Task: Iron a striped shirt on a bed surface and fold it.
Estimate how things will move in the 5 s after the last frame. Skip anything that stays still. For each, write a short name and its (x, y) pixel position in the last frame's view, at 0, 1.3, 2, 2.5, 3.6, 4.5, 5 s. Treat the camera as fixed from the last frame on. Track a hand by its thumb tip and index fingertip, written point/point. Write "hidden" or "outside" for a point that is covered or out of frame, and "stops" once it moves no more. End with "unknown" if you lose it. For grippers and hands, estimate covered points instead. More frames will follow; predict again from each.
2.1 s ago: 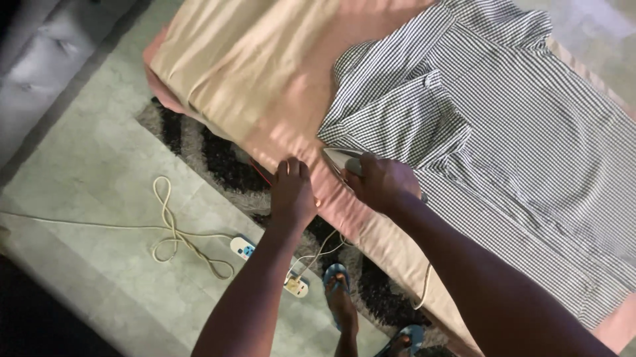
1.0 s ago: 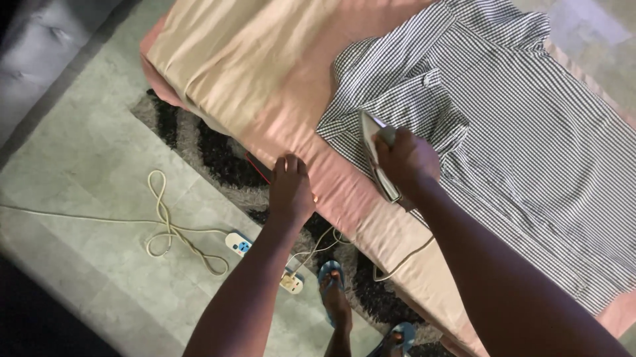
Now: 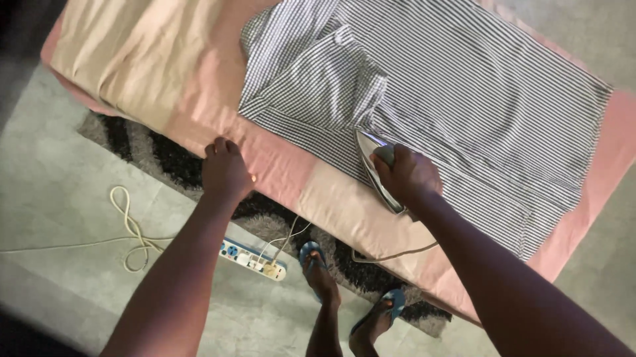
grey electric iron: (388, 171) (513, 210) (545, 247) (510, 239) (516, 232) (395, 180) (330, 159)
left hand: (254, 176)/(228, 142) (364, 205)/(356, 172) (395, 225)/(392, 178) (394, 234)/(393, 184) (377, 210)/(370, 174) (271, 180)/(258, 149) (224, 170)/(211, 139)
right hand: (373, 159)/(390, 158) (514, 192)/(510, 191) (546, 238)/(552, 238) (499, 235)/(504, 228) (511, 222)/(515, 218) (383, 172)/(397, 167) (308, 155)/(324, 150)

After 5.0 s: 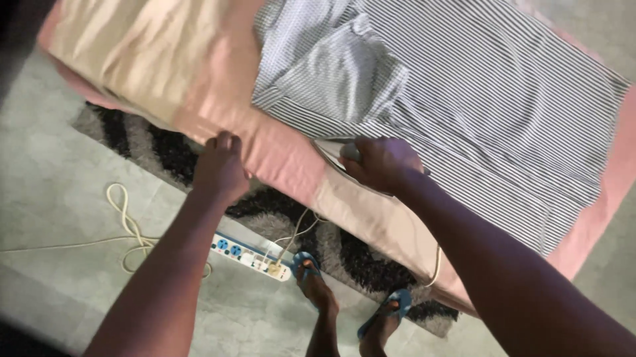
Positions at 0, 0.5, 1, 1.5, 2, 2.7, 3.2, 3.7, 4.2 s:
grey electric iron: (362, 163) (286, 121) (278, 111) (282, 112) (306, 126) (386, 154) (408, 144) (477, 127) (452, 125)
black and white striped shirt: (447, 104) (447, 104) (447, 104) (447, 104) (447, 104) (447, 104) (433, 95) (434, 88) (429, 90)
left hand: (245, 172)/(233, 139) (241, 175)/(235, 140) (235, 168)/(230, 135) (234, 168)/(226, 137) (230, 172)/(221, 135) (238, 169)/(230, 137) (314, 41)/(315, 30) (356, 16)/(359, 10) (279, 117)/(293, 115)
right hand: (340, 158)/(354, 153) (266, 111)/(283, 103) (254, 97)/(274, 91) (258, 98)/(279, 91) (285, 112)/(308, 111) (377, 139)/(389, 138) (402, 121)/(393, 128) (479, 94)/(482, 110) (448, 93)/(456, 108)

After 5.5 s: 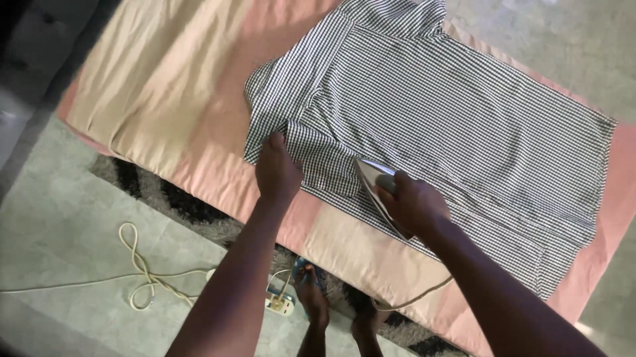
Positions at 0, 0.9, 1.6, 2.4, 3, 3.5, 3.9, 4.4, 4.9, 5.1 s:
grey electric iron: (388, 196) (330, 162) (350, 171) (335, 160) (321, 169) (311, 179) (306, 180) (318, 183) (325, 172) (354, 188)
left hand: (299, 161)/(281, 136) (279, 172)/(277, 147) (290, 124)/(294, 116) (299, 174)/(296, 161) (283, 206)/(284, 184) (259, 187)/(255, 183) (253, 183)/(249, 182) (274, 192)/(275, 176) (281, 206)/(285, 185) (283, 205)/(287, 184)
right hand: (378, 187)/(396, 187) (313, 152)/(331, 140) (337, 160)/(355, 157) (326, 152)/(341, 149) (309, 151)/(325, 162) (299, 168)/(316, 165) (291, 177)/(307, 170) (302, 174)/(321, 170) (311, 163)/(332, 160) (339, 177)/(357, 173)

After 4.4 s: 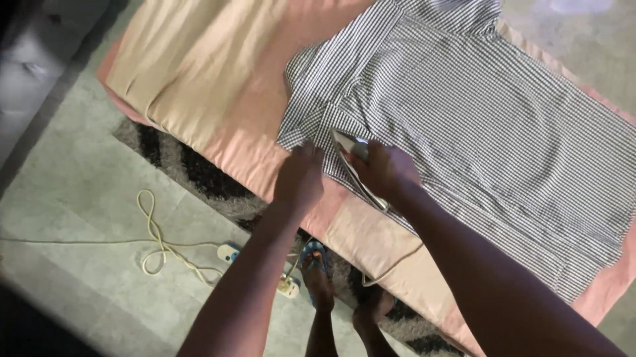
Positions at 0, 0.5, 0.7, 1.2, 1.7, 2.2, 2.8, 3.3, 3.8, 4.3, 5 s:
grey electric iron: (363, 167) (370, 157) (397, 176) (453, 223) (431, 220) (508, 251) (588, 299) (601, 303) (597, 328) (484, 205) (242, 113)
left hand: (314, 170)/(317, 154) (320, 185)/(326, 164) (320, 185)/(327, 164) (325, 189)/(333, 160) (368, 224)/(371, 213) (435, 241)/(439, 235) (516, 273)/(515, 262) (530, 298)/(526, 292) (519, 310)/(519, 302) (518, 257)/(508, 243) (229, 140)/(210, 126)
right hand: (350, 156)/(366, 153) (359, 145)/(378, 145) (386, 162)/(402, 161) (447, 217)/(463, 217) (431, 211)/(440, 216) (525, 246)/(525, 249) (618, 296)/(618, 299) (635, 300)/(628, 295) (620, 317)/(622, 321) (512, 218)/(494, 232) (363, 136)/(362, 145)

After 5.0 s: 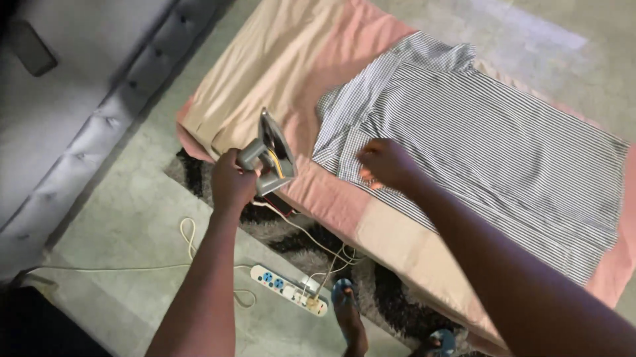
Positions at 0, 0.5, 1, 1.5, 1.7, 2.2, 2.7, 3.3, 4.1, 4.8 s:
grey electric iron: (268, 155) (266, 160) (219, 145) stops
left hand: (260, 170)/(246, 160) (259, 178)/(244, 167) (379, 224)/(366, 203) outside outside outside outside outside outside outside
right hand: (357, 154)/(359, 163) (411, 166)/(412, 174) (593, 204)/(591, 201) outside outside outside outside outside outside outside

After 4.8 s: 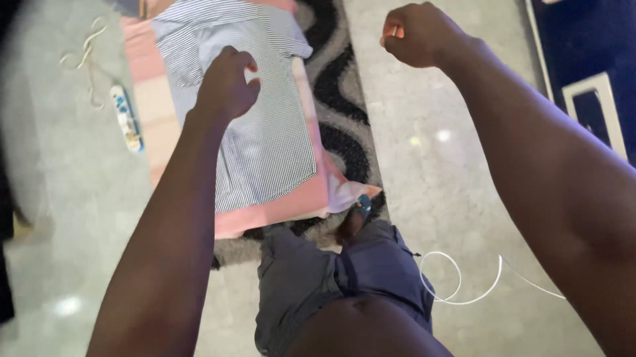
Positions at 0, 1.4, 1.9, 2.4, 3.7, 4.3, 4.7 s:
black and white striped shirt: (243, 109) (243, 109) (243, 109) (238, 93) (218, 71) (208, 93) (195, 68)
left hand: (257, 83)/(251, 71) (252, 64)/(242, 59) (294, 77)/(284, 81) (299, 98)/(286, 96) (216, 112)/(213, 112) (197, 137)/(189, 157) (224, 158)/(219, 172)
right hand: (387, 46)/(388, 41) outside outside outside outside outside outside

